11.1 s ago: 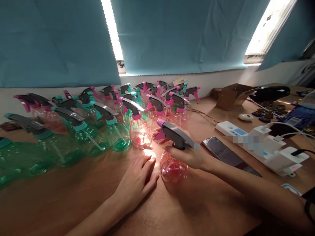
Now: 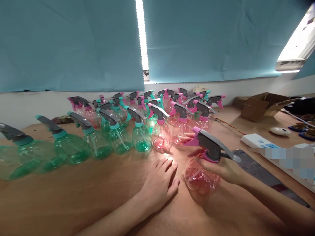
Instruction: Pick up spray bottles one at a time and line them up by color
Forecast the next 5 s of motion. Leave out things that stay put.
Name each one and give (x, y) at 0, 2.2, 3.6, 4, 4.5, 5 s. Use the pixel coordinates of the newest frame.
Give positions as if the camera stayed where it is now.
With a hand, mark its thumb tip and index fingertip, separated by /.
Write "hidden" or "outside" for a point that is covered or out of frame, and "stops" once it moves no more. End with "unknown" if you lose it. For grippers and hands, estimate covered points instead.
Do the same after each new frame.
pink spray bottle with grey trigger head: (204, 167) hidden (198, 159) (200, 156) stops

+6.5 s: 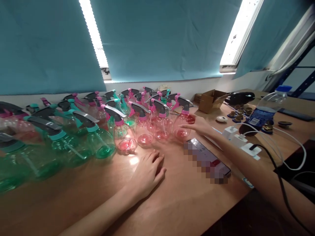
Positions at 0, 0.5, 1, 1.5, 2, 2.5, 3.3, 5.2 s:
pink spray bottle with grey trigger head: (183, 121) (181, 121) (179, 120) (168, 127) stops
left hand: (163, 168)/(164, 158) (165, 167)/(165, 157) (195, 177)/(193, 159) (213, 183)/(205, 159) (179, 191)/(176, 168) outside/(46, 221) outside (125, 216)/(123, 175)

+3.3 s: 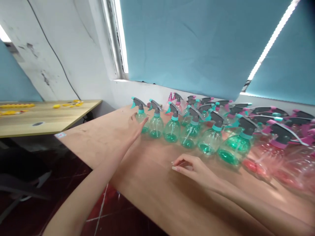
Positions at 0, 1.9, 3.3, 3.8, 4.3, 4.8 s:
green spray bottle with grey trigger head: (142, 118) hidden outside outside outside outside
left hand: (147, 118)/(137, 113) outside/(300, 192) (269, 210)/(261, 185) stops

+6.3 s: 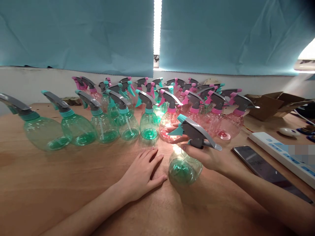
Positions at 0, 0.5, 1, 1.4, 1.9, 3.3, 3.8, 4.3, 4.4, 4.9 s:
right hand: (183, 147)/(165, 126) (183, 147)/(164, 126) (184, 147)/(167, 129) (181, 146)/(170, 133) (179, 149)/(165, 130) (181, 148)/(163, 132) (179, 146)/(178, 153) (181, 148)/(166, 144) (181, 148)/(165, 142) (180, 148)/(163, 136)

